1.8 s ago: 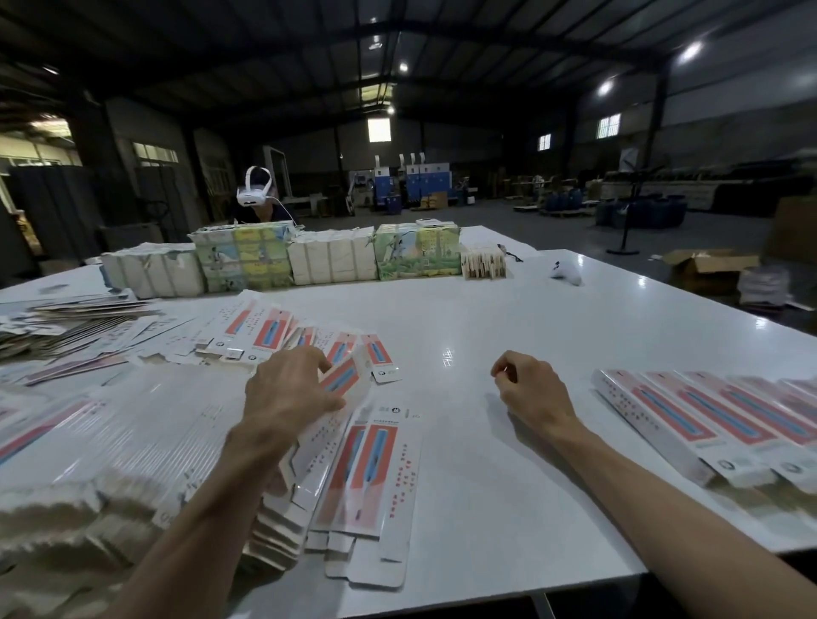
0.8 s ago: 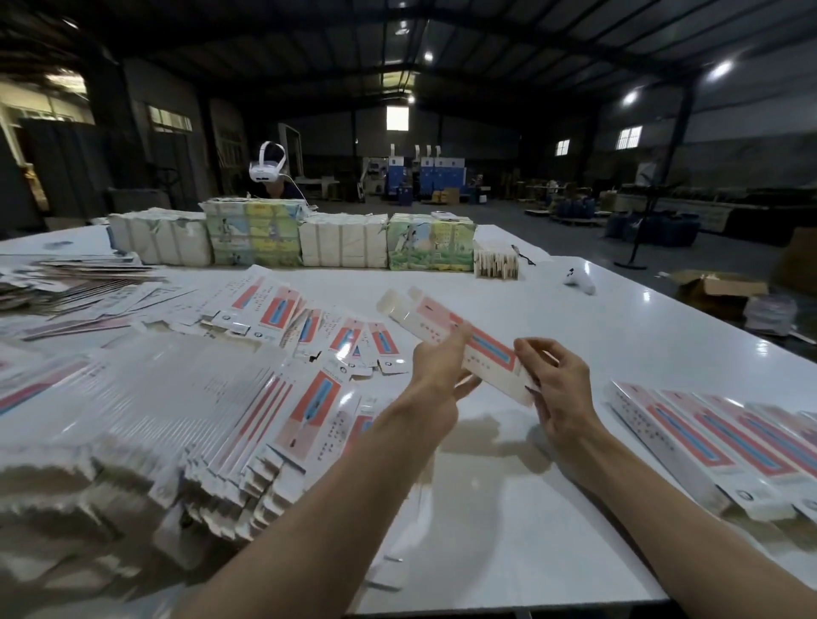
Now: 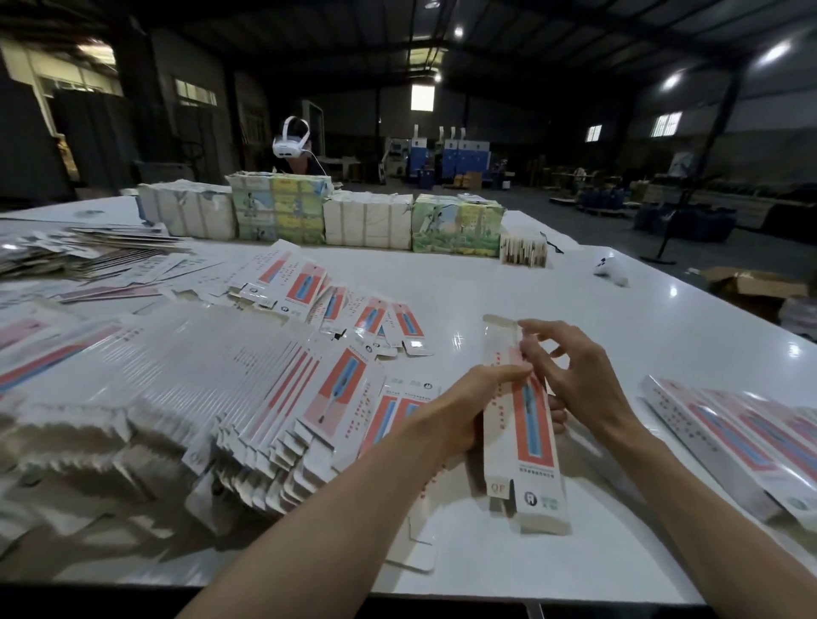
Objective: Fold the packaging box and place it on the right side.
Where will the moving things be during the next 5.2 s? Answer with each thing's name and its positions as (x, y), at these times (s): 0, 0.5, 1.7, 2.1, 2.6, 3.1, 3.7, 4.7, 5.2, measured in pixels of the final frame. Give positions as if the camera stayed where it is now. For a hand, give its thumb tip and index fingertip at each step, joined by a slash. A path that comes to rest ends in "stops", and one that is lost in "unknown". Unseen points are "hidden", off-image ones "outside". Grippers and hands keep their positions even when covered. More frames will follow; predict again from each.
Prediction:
white and red toothbrush box: (523, 421) (513, 420) (516, 395) (508, 404) (512, 414) (520, 424) (510, 414) (502, 391) (638, 403)
left hand: (530, 371)/(524, 385) (505, 327)/(543, 384) (561, 369)/(504, 308) (548, 388)/(505, 327) (555, 403)/(521, 339) (560, 410)/(526, 336) (549, 396)/(515, 328) (501, 333)/(514, 349) (550, 418)/(571, 421)
right hand: (528, 341)/(521, 326) (535, 331)/(523, 342) (537, 329)/(538, 315) (540, 329)/(531, 331) (550, 339)/(530, 334) (551, 333)/(539, 335) (534, 342)/(524, 331) (493, 361)/(503, 360) (612, 413)/(634, 391)

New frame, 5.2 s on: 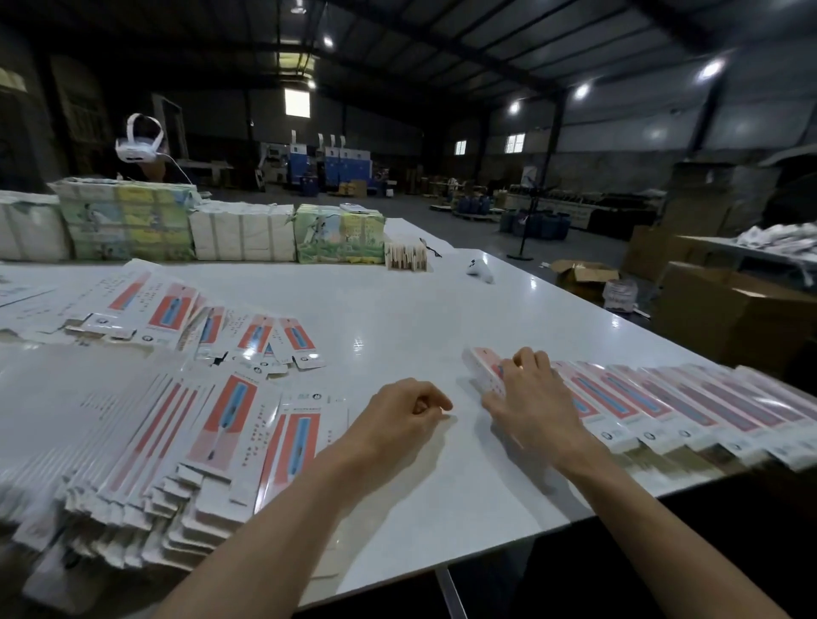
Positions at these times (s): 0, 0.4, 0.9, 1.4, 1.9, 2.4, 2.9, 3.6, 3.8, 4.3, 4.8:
white and red toothbrush box: (500, 380) (534, 395) (562, 405) stops
white and red toothbrush box: (301, 453) (301, 453) (301, 453) (326, 477) (349, 408) (409, 334) (389, 365) (403, 400) (396, 401) (397, 393) (393, 402)
left hand: (435, 406)/(452, 406) (435, 408)/(452, 411) (388, 344)/(397, 338) (342, 461)/(297, 447) (345, 397)/(332, 391) (331, 272)/(301, 252) (374, 330)/(383, 330) (376, 335)/(411, 373) (393, 333)/(414, 386) (370, 335)/(404, 357) (427, 375)/(387, 329)
right hand: (484, 392)/(499, 371) (529, 401)/(541, 379) (426, 359)/(425, 359) (429, 364)/(418, 366) (429, 358)/(418, 362) (436, 334)/(436, 337) (405, 339)/(404, 356) (403, 339)/(399, 343) (406, 335)/(394, 342) (399, 336)/(407, 321) (404, 343)/(398, 335)

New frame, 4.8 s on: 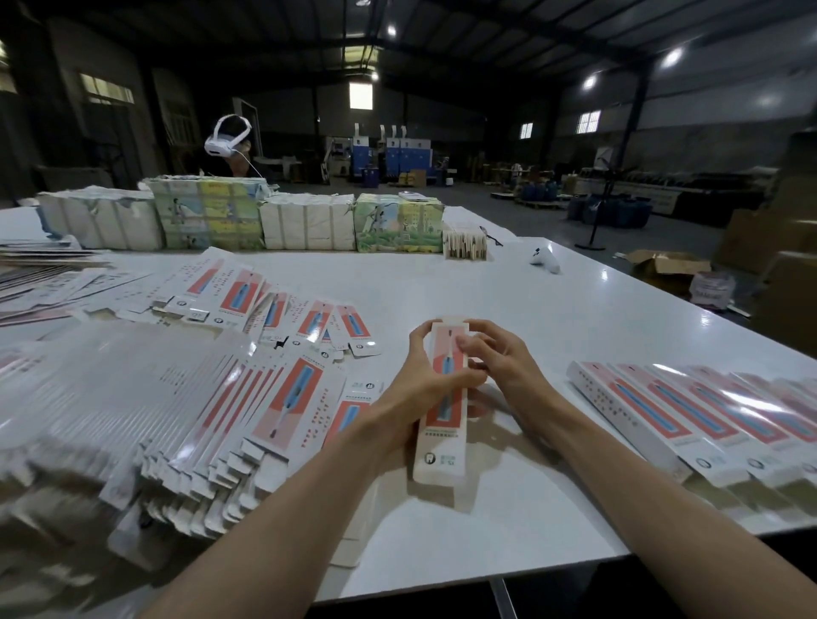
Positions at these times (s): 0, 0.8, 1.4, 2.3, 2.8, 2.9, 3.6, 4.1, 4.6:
white and red toothbrush box: (446, 398) (446, 411) (447, 411) (445, 410) (440, 407) (447, 399) (458, 354) (589, 388) (644, 413)
left hand: (484, 370)/(442, 319) (490, 391)/(459, 330) (486, 394)/(454, 324) (485, 385)/(458, 324) (475, 378)/(433, 325) (477, 366)/(441, 342) (436, 326)/(462, 346) (468, 397)/(487, 401) (469, 383)/(478, 391)
right hand: (460, 335)/(454, 326) (486, 322)/(470, 331) (482, 329)/(470, 332) (481, 331)/(467, 334) (463, 334)/(456, 330) (463, 331)/(454, 321) (450, 363)/(464, 344) (588, 396)/(606, 382) (501, 341)/(510, 345)

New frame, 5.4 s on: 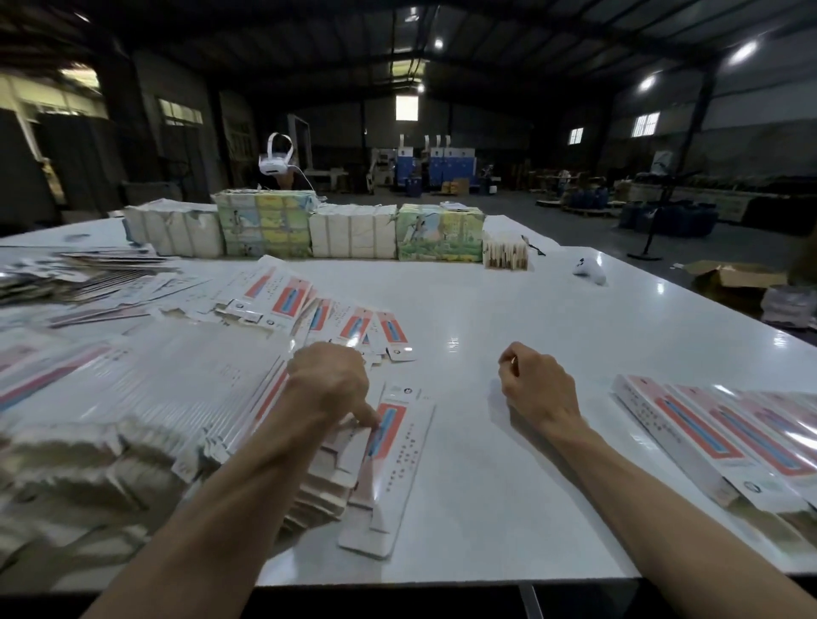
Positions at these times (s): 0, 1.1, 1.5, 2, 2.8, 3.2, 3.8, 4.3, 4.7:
white and red toothbrush box: (387, 449) (432, 384) (470, 342) (444, 372) (467, 412) (462, 402) (474, 389) (479, 392) (474, 404)
left hand: (382, 419)/(345, 387) (448, 370)/(465, 321) (445, 307)/(368, 286) (395, 313)/(447, 332) (463, 330)/(509, 381) (474, 325)/(494, 381) (444, 317)/(446, 312) (519, 374)/(471, 309) (516, 387)/(483, 323)
right hand: (512, 363)/(507, 366) (481, 345)/(469, 356) (503, 332)/(500, 349) (490, 337)/(490, 368) (484, 344)/(485, 344) (487, 331)/(485, 331) (490, 334)/(497, 316) (492, 334)/(492, 314) (509, 326)/(499, 323)

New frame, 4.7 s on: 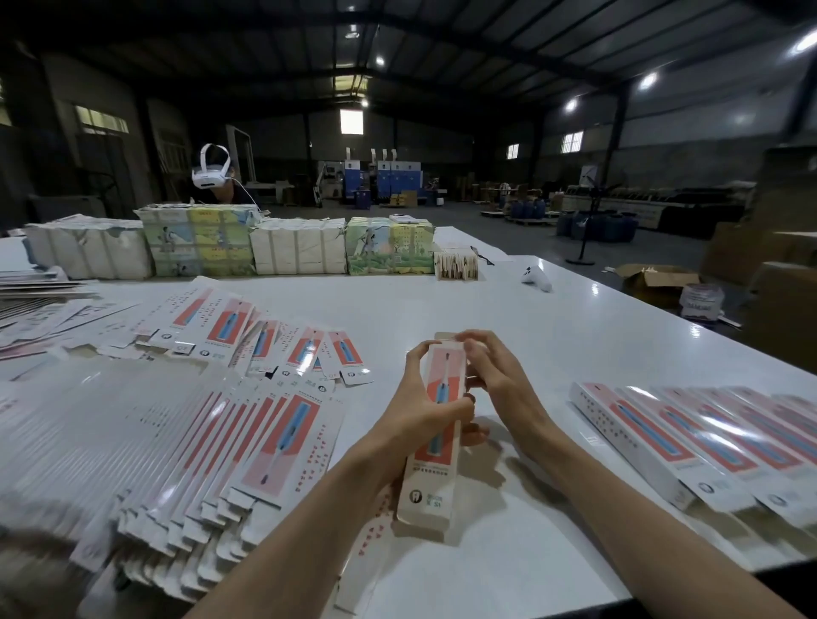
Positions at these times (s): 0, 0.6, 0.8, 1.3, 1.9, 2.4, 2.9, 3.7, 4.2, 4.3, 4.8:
white and red toothbrush box: (437, 429) (438, 442) (442, 441) (441, 440) (433, 436) (440, 432) (422, 401) (604, 414) (643, 431) stops
white and red toothbrush box: (370, 539) (370, 539) (370, 539) (370, 539) (370, 539) (370, 539) (370, 539) (370, 539) (370, 539) (370, 539) (358, 503)
left hand: (478, 406)/(440, 340) (482, 415)/(450, 351) (484, 418)/(454, 349) (486, 418)/(452, 333) (474, 413)/(439, 333) (474, 401)/(421, 344) (409, 346)/(417, 363) (459, 422)/(477, 430) (440, 353)/(445, 349) (433, 354)/(435, 345) (352, 475)/(325, 475)
right hand: (467, 343)/(456, 340) (473, 344)/(457, 349) (473, 347)/(461, 350) (478, 349)/(460, 353) (458, 354)/(448, 343) (457, 354)/(447, 344) (408, 397)/(433, 388) (606, 427)/(622, 411) (451, 376)/(455, 369) (443, 390)/(439, 380) (366, 451)/(342, 416)

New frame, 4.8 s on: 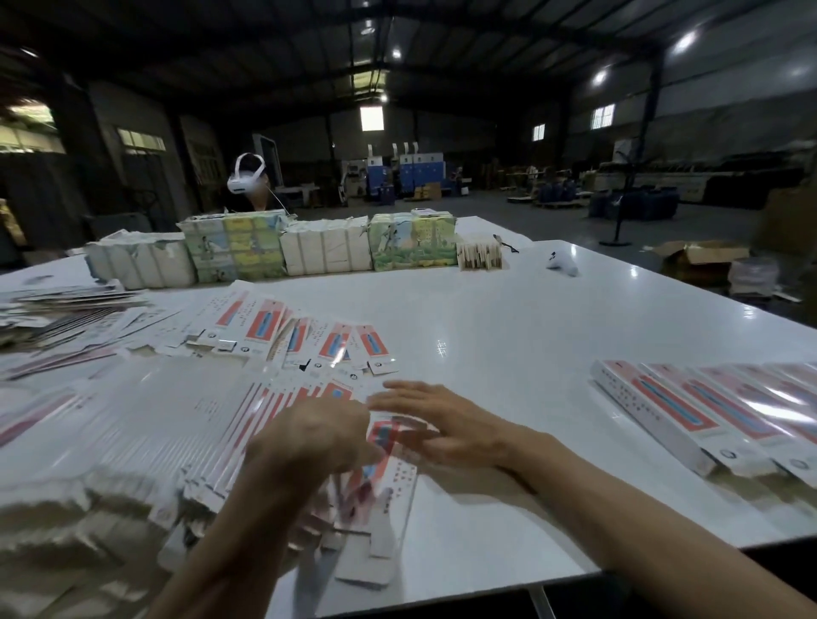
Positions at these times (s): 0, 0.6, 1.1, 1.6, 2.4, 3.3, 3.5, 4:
white and red toothbrush box: (382, 470) (444, 437) (444, 362) (440, 381) (451, 389) (443, 387) (445, 389) (446, 405)
left hand: (380, 452)/(356, 453) (320, 431)/(326, 438) (439, 311)/(452, 336) (445, 357)/(455, 353) (438, 335)/(472, 368) (423, 332)/(431, 320) (467, 341)/(434, 319) (482, 380)/(442, 328)
right hand: (392, 431)/(370, 400) (452, 417)/(454, 404) (442, 363)/(436, 367) (489, 330)/(489, 333) (469, 321)/(459, 330) (455, 330)/(454, 318) (455, 332)/(452, 315) (470, 324)/(463, 328)

